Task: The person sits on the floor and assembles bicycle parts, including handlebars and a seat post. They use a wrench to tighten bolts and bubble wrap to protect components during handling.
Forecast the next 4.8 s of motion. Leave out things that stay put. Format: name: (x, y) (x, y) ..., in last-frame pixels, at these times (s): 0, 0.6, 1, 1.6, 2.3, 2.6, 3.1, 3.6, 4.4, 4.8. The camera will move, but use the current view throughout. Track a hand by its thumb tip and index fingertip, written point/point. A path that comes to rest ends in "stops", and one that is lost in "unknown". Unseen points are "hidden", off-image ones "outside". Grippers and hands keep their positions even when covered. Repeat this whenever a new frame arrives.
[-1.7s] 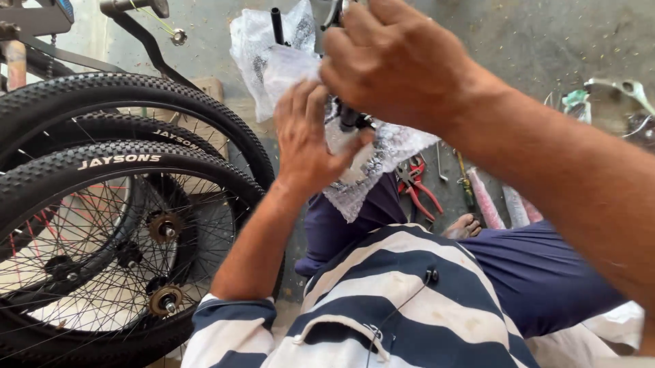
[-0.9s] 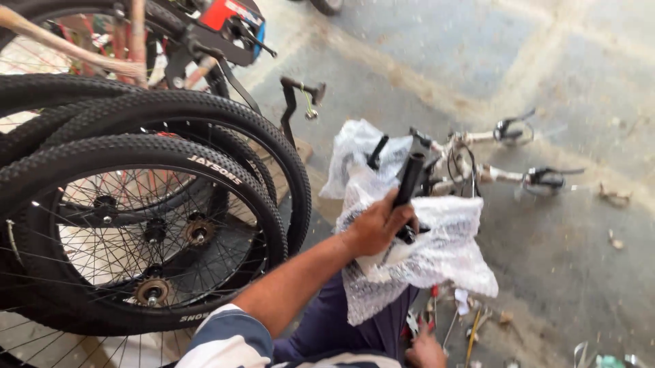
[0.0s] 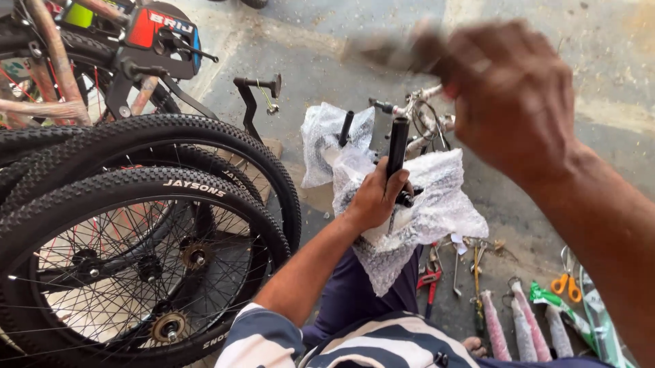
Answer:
black seat post with bubble-wrapped saddle: (399, 204) (402, 209) (377, 210) (380, 223) (407, 221) (409, 221) (407, 229) (409, 230) (414, 232) (415, 233)
red-handled pliers: (445, 59) (482, 114) (516, 211) (492, 245) (457, 296) stops
silver offset socket wrench: hidden hidden hidden hidden (526, 219) (515, 203) (477, 257) (508, 248) (515, 247) (484, 260)
left hand: (405, 173)/(404, 171) (412, 186)/(406, 183) (384, 203)/(374, 194) (359, 202)/(366, 203) (413, 200)/(411, 193) (425, 205)/(415, 196) (428, 218)/(414, 205) (438, 225)/(424, 210) (441, 227)/(426, 213) (433, 228)/(419, 213)
right hand: (448, 72)/(427, 52) (471, 107)/(442, 96) (493, 217)/(508, 212) (394, 259)/(404, 257) (502, 223)/(495, 211) (495, 223)/(490, 221) (458, 259)/(471, 249) (489, 252)/(516, 266) (476, 251)/(503, 261) (462, 271)/(483, 259)

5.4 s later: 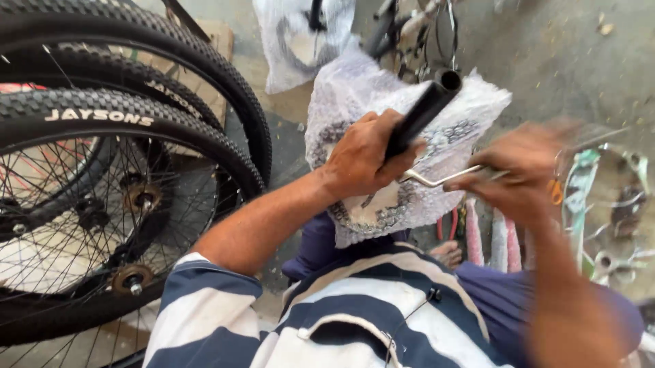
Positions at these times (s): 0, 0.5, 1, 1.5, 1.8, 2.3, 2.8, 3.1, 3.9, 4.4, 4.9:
black seat post with bubble-wrapped saddle: (394, 164) (400, 160) (404, 152) (399, 218) (398, 246) (387, 253) (399, 251) (390, 255) (382, 245) (396, 256) (387, 251)
silver offset socket wrench: (481, 170) (501, 160) (486, 172) (599, 198) (538, 207) (463, 226) (506, 249) (470, 222) (404, 253) (472, 254) (403, 260)
left hand: (423, 151)/(407, 135) (433, 144)/(414, 128) (442, 138)/(429, 104) (441, 110)/(436, 130) (442, 139)/(440, 171) (452, 165)/(445, 194) (450, 166)/(437, 205) (437, 171)/(435, 206) (431, 167)/(434, 204) (421, 174)/(428, 216) (433, 168)/(439, 206)
right hand: (449, 187)/(482, 173) (461, 171)/(492, 180) (450, 190)/(483, 177) (543, 211)/(605, 195) (490, 231)/(522, 236) (454, 238)/(475, 238) (478, 260)/(518, 250) (471, 245)/(487, 237) (440, 261)/(459, 262) (449, 269)/(473, 251) (440, 269)/(451, 265)

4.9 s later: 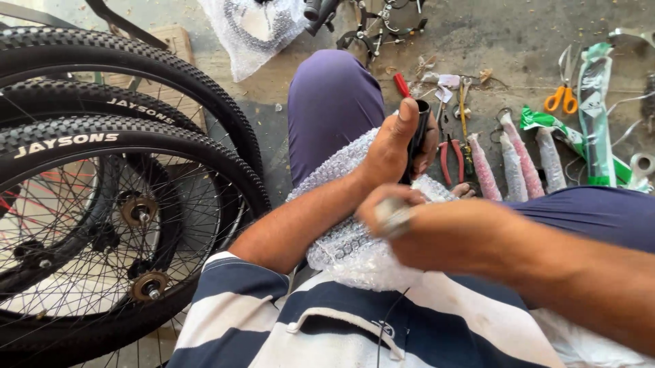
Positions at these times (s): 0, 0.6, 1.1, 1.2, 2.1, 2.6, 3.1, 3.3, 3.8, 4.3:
black seat post with bubble-wrapped saddle: (379, 204) (389, 207) (382, 201) (375, 213) (380, 215) (387, 214) (385, 219) (382, 224) (396, 191) outside
silver offset socket wrench: (399, 210) (473, 185) (388, 215) (421, 203) (453, 166) (473, 188) (479, 178) (496, 189) (549, 157) (409, 142)
left hand: (401, 106)/(424, 146) (386, 129)/(411, 159) (393, 113)/(420, 149) (390, 121)/(418, 154) (378, 124)/(413, 146) (401, 136)/(417, 170) (394, 130)/(419, 163) (392, 153)/(412, 185) (430, 98)/(439, 106) outside
right hand: (438, 210)/(448, 203) (460, 190)/(495, 163) (432, 209)/(440, 200) (437, 204)/(441, 195) (470, 171)/(481, 175) (452, 210)/(483, 182) (455, 188)/(483, 188) (446, 210)/(499, 190) (498, 178)/(546, 142) (407, 150)/(410, 154)

